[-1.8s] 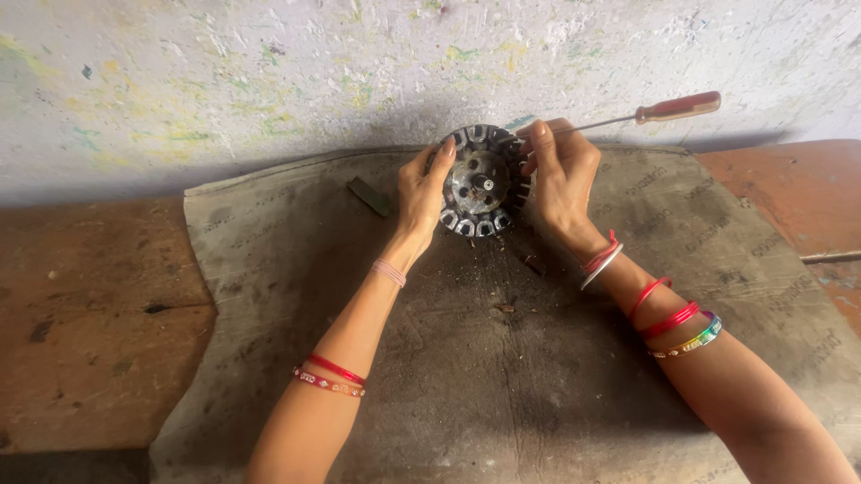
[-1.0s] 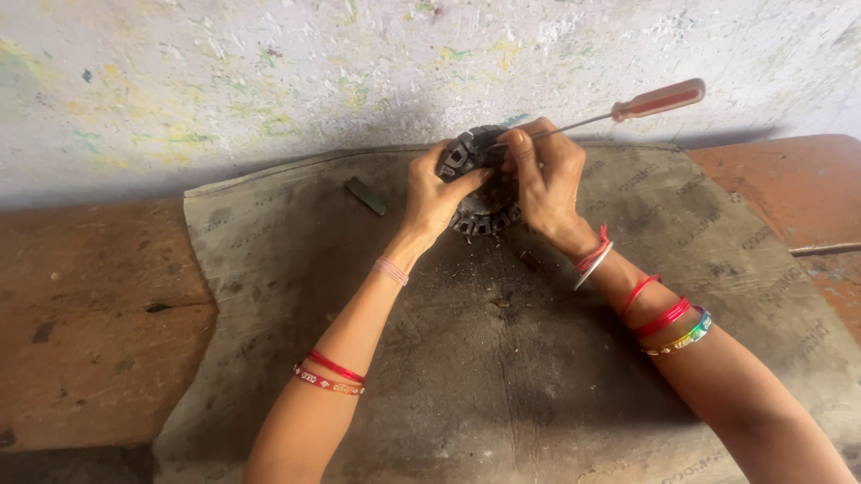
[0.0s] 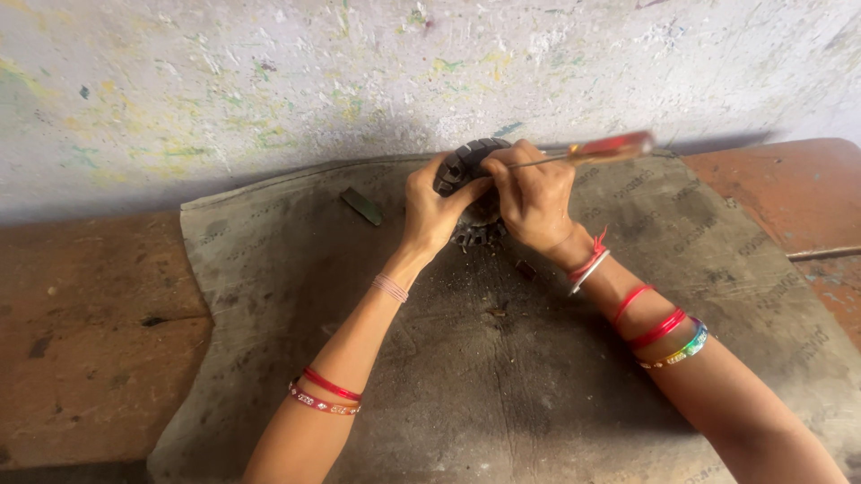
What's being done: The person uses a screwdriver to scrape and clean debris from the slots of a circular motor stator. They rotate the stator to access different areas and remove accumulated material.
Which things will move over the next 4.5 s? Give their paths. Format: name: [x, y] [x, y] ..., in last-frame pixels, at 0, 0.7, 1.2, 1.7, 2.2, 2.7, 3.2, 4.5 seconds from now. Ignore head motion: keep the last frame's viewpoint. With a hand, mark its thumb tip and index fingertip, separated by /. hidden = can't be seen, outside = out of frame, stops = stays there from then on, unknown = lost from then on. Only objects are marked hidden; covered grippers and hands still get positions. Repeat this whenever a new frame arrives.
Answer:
long screwdriver with red handle: [565, 157] [597, 117] [598, 104] [603, 115] [597, 116] [590, 115] [597, 130] [609, 99]
left hand: [485, 182]/[477, 166] [480, 182]/[469, 166] [483, 185]/[476, 168] [483, 186]/[472, 166] [482, 185]/[472, 163] [481, 188]/[473, 164] [482, 187]/[474, 164] [448, 163]/[447, 176]
right hand: [495, 158]/[496, 163] [514, 132]/[500, 150] [518, 131]/[503, 153] [513, 139]/[506, 152] [509, 138]/[502, 152] [503, 146]/[497, 160] [511, 145]/[504, 157] [539, 119]/[526, 140]

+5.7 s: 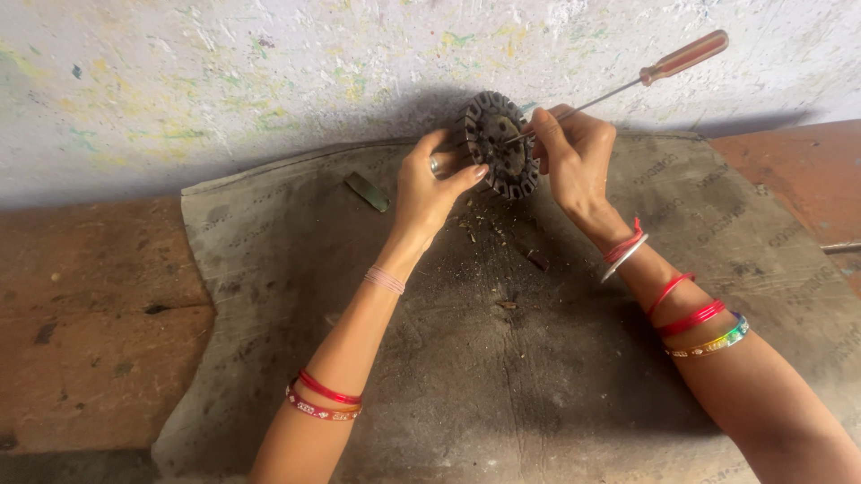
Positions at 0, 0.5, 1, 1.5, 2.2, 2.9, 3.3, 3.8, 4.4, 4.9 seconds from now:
round slotted metal motor stator: [499, 145] [497, 146] [495, 148] [482, 166] [465, 171] stops
long screwdriver with red handle: [620, 89] [589, 92] [597, 112] [548, 215] [582, 192] [560, 224] [561, 219] [564, 215] [556, 221] [558, 230]
left hand: [482, 171]/[447, 133] [489, 187]/[456, 149] [491, 183]/[476, 153] [460, 164]/[450, 137] [469, 163]/[467, 140] [464, 165]/[465, 127] [463, 167]/[467, 130] [469, 166]/[467, 130] [465, 163]/[462, 125] [473, 162]/[471, 122]
right hand: [539, 110]/[528, 130] [520, 126]/[512, 140] [513, 138]/[505, 146] [483, 167]/[485, 157] [500, 147]/[503, 134] [484, 167]/[489, 167] [487, 160]/[495, 164] [490, 158]/[497, 161] [485, 161]/[492, 162] [484, 168]/[490, 168]

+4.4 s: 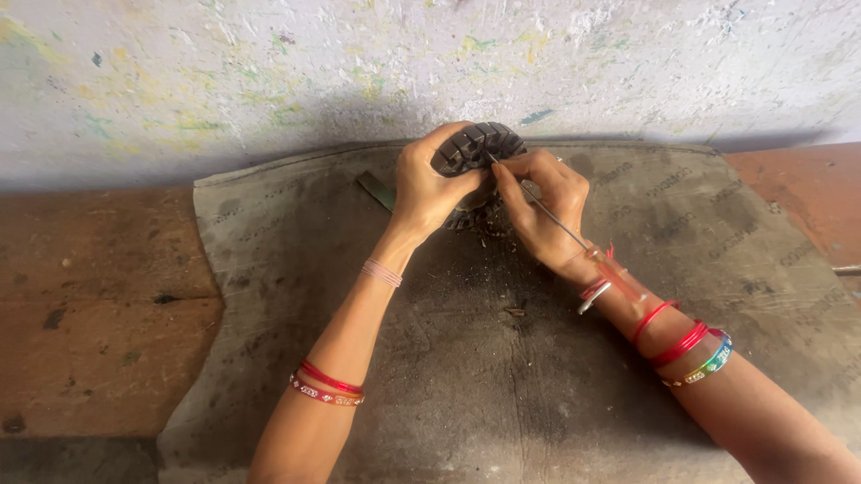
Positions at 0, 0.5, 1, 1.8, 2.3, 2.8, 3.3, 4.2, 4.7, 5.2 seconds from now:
round slotted metal motor stator: [479, 171] [481, 174] [479, 176] [476, 178] [473, 176] [477, 178] [481, 175] [482, 171] [477, 178] [461, 175]
long screwdriver with red handle: [570, 233] [572, 242] [581, 234] [556, 244] [608, 200] [601, 208] [588, 242] [590, 233] [596, 173] [570, 131]
left hand: [481, 170]/[479, 132] [489, 170]/[488, 129] [483, 177]/[479, 141] [478, 174]/[476, 140] [474, 173]/[468, 138] [482, 177]/[479, 140] [485, 176]/[481, 135] [492, 177]/[484, 153] [490, 167]/[480, 139] [464, 154]/[453, 134]
right hand: [502, 170]/[508, 171] [500, 177]/[507, 177] [503, 168]/[508, 173] [495, 183]/[501, 172] [534, 142]/[527, 180] [524, 146]/[509, 160] [513, 156]/[518, 185] [527, 144]/[504, 158] [514, 143]/[520, 152] [669, 64]/[584, 96]

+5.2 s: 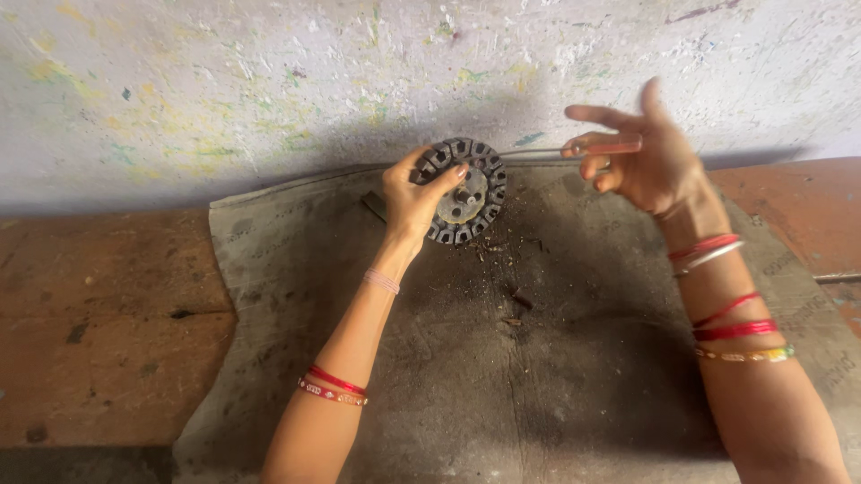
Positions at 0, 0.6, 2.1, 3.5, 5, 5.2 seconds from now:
long screwdriver with red handle: [558, 149] [523, 192] [544, 200] [537, 202] [552, 193] [541, 202]
left hand: [462, 172]/[451, 153] [460, 173]/[437, 148] [482, 179]/[473, 142] [460, 177]/[451, 141] [473, 179]/[461, 140] [472, 178]/[459, 137]
right hand: [645, 89]/[571, 118] [547, 188]/[520, 184] [548, 206]/[527, 196] [550, 211]/[534, 193] [553, 193]/[532, 192] [564, 203]/[516, 172]

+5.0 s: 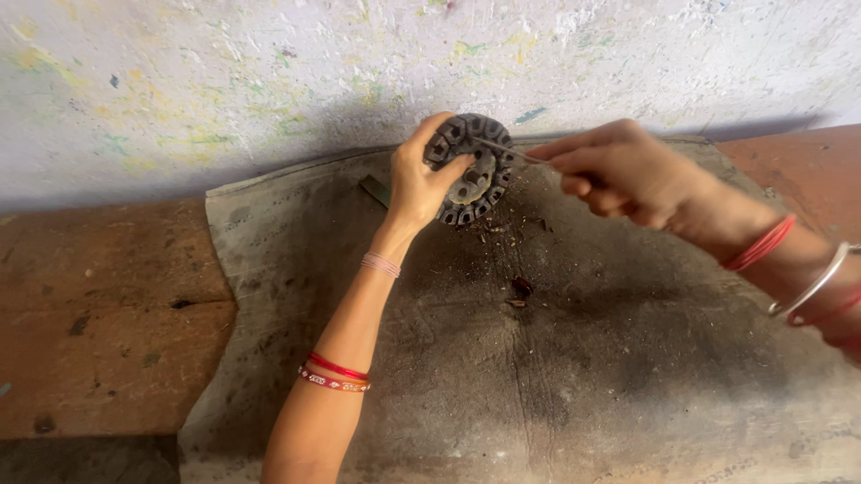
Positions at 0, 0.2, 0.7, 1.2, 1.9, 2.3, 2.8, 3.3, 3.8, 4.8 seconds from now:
round slotted metal motor stator: [468, 168] [469, 167] [467, 168] [480, 166] [449, 167] [466, 171] [469, 169] [475, 171] [479, 172] [482, 173]
long screwdriver with red handle: [554, 167] [543, 176] [538, 173] [532, 175] [557, 113] [560, 135] [594, 134] [559, 181] [581, 178] [576, 186]
left hand: [472, 157]/[459, 116] [471, 156]/[456, 113] [469, 155]/[451, 114] [492, 163]/[487, 130] [450, 160]/[430, 134] [471, 175]/[459, 134] [476, 171]/[462, 125] [481, 170]/[467, 131] [484, 172]/[477, 135] [487, 176]/[478, 135]
right hand: [555, 166]/[533, 167] [567, 177]/[516, 146] [568, 182]/[517, 154] [535, 163]/[494, 133] [581, 126]/[549, 110] [575, 142]/[557, 133] [577, 136]/[565, 145] [554, 185]/[536, 166] [571, 174]/[550, 168] [555, 180]/[541, 176]

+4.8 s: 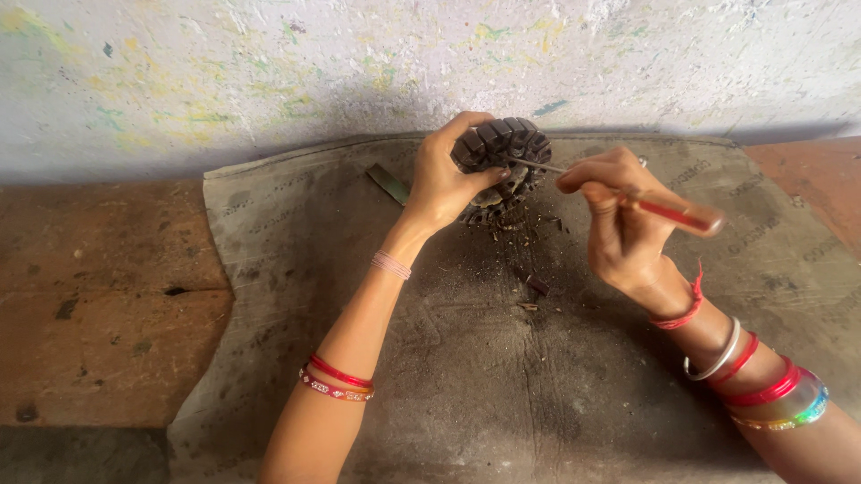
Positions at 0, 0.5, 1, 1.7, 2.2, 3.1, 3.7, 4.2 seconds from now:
round slotted metal motor stator: [500, 169] [494, 166] [492, 165] [499, 169] [500, 168] [483, 165] [499, 168] [506, 165]
long screwdriver with red handle: [609, 190] [506, 242] [541, 189] [547, 189] [548, 189] [588, 184] [600, 194] [605, 204]
left hand: [506, 173]/[499, 128] [498, 166]/[486, 126] [501, 163]/[487, 120] [508, 170]/[500, 133] [507, 169]/[504, 126] [490, 164]/[481, 130] [505, 167]/[499, 121] [522, 162]/[492, 140]
right hand: [586, 182]/[571, 177] [512, 248]/[498, 225] [543, 188]/[538, 168] [549, 178]/[539, 173] [550, 181]/[541, 173] [567, 174]/[543, 148] [578, 191]/[535, 148] [585, 192]/[557, 165]

